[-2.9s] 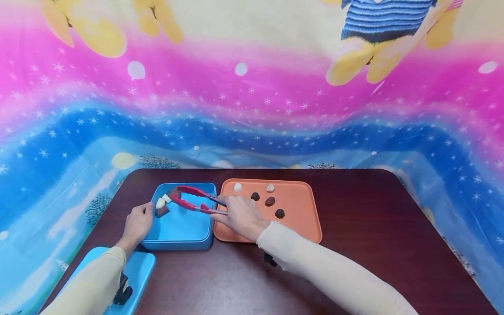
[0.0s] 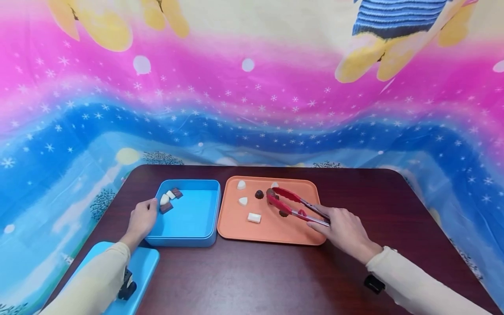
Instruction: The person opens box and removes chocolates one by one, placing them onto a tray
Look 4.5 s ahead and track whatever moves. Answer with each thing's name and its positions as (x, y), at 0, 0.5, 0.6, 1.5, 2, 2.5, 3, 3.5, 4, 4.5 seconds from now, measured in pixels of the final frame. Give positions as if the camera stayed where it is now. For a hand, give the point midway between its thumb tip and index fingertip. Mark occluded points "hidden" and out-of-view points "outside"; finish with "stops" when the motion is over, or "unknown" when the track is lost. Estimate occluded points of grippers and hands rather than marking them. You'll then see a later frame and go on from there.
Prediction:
red-tipped metal tongs: (300, 208) (310, 202) (311, 202) (315, 199) (309, 201) (294, 201) (271, 201) (249, 206) (226, 211) (207, 214)
oval brown chocolate: (271, 192) (283, 188) (285, 187) (289, 188) stops
right hand: (314, 216) (325, 211) (326, 210) (328, 207) (322, 208) (307, 208) (284, 207) (263, 216) (240, 216) (219, 221)

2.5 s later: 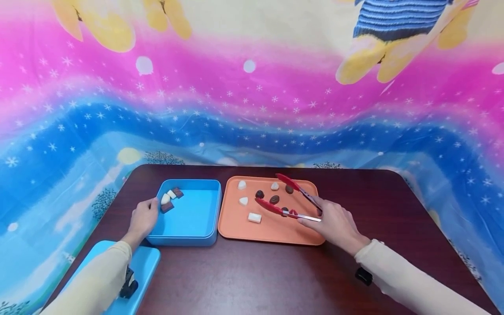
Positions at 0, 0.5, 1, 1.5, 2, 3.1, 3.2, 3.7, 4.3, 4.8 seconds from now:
red-tipped metal tongs: (295, 201) (272, 201) (250, 206) (227, 211) (208, 214) (195, 216) (194, 216) (189, 214) (189, 213) (194, 210)
right hand: (308, 208) (284, 207) (264, 216) (241, 216) (220, 220) (204, 223) (204, 225) (198, 226) (200, 223) (207, 219)

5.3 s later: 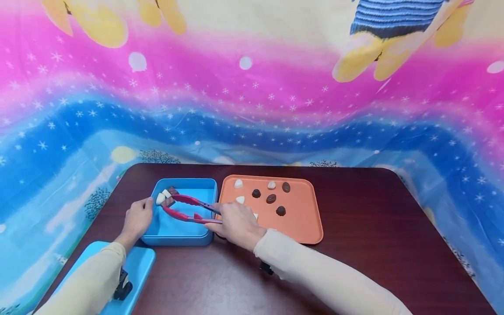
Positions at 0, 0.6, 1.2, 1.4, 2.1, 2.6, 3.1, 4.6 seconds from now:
red-tipped metal tongs: (195, 211) (205, 213) (221, 210) (228, 212) (251, 218) (256, 223) (256, 223) (240, 212)
rectangular brown chocolate: (168, 202) (176, 202) (189, 198) (195, 199) (220, 203) (227, 210) (228, 214) (227, 215)
right hand: (209, 218) (221, 223) (237, 217) (244, 220) (268, 225) (272, 231) (270, 233) (252, 216)

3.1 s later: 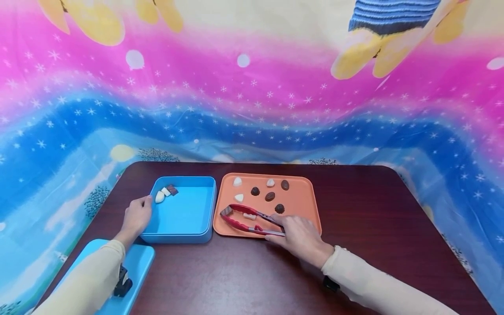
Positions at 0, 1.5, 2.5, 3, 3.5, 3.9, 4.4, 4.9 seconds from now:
red-tipped metal tongs: (255, 221) (239, 210) (205, 206) (196, 206) (194, 204) (192, 201) stops
right hand: (269, 231) (251, 214) (216, 212) (207, 211) (203, 214) (202, 212) stops

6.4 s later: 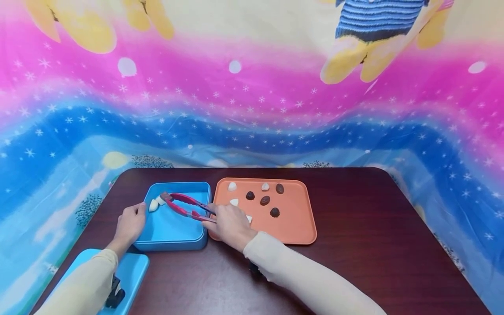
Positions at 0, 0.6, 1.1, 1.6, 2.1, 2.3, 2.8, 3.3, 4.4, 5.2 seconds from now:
red-tipped metal tongs: (194, 208) (198, 215) (212, 216) (231, 219) (255, 222) (268, 221) (288, 217) (305, 215) (312, 216) (294, 222)
rectangular brown chocolate: (165, 197) (165, 200) (177, 200) (194, 203) (219, 204) (231, 201) (252, 194) (272, 193) (281, 202) (281, 202)
right hand: (206, 215) (211, 224) (226, 224) (246, 229) (271, 231) (282, 230) (302, 227) (318, 225) (325, 227) (303, 228)

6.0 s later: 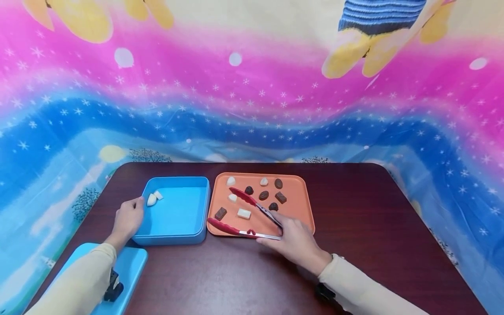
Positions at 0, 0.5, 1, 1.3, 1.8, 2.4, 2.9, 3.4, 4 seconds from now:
red-tipped metal tongs: (254, 220) (229, 220) (206, 217) (198, 214) (187, 211) (177, 210) (172, 208) stops
right hand: (265, 226) (239, 229) (217, 226) (207, 217) (196, 214) (188, 214) stops

